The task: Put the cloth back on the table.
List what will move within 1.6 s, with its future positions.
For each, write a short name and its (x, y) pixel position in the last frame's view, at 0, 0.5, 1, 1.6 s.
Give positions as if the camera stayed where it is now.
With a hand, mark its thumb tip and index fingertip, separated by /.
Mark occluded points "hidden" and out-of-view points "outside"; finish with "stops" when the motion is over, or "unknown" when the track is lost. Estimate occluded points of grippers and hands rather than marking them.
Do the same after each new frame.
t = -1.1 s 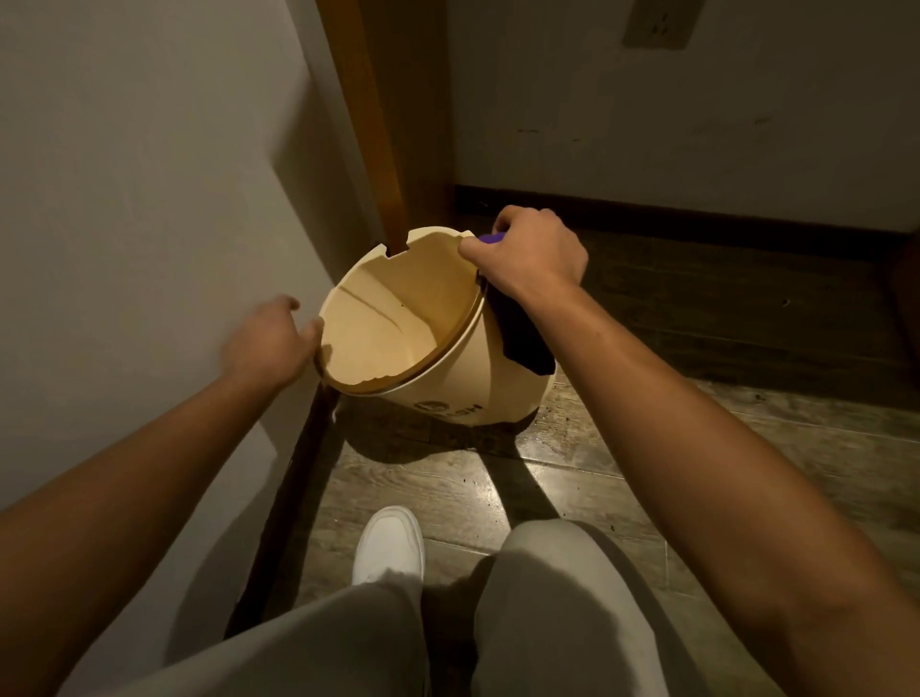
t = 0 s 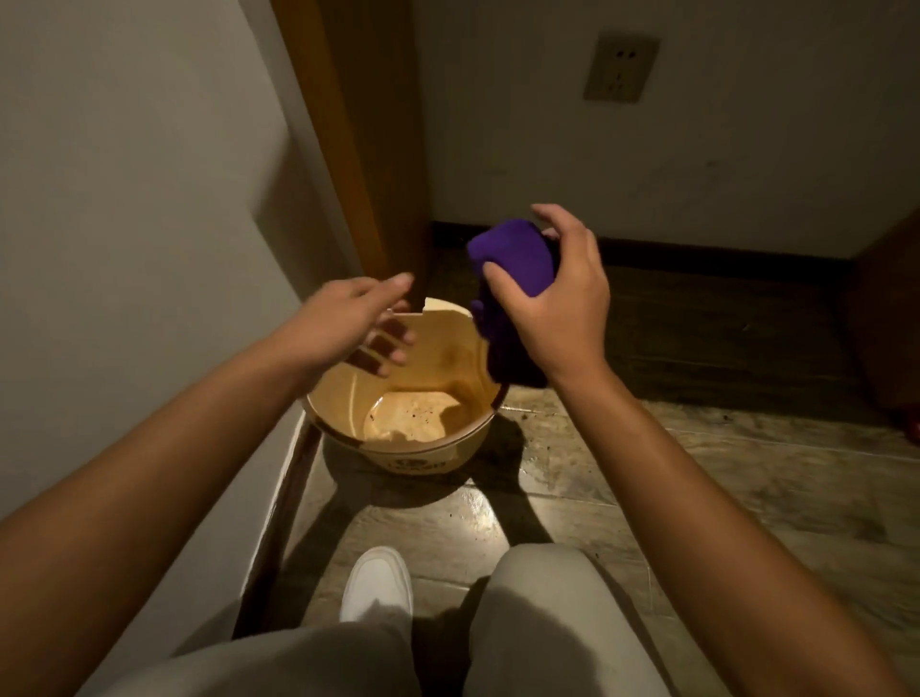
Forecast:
purple cloth: (513, 287) (555, 59) hidden hidden
left hand: (406, 273)/(408, 307) outside/(492, 72) unknown
right hand: (491, 262)/(538, 210) outside unknown

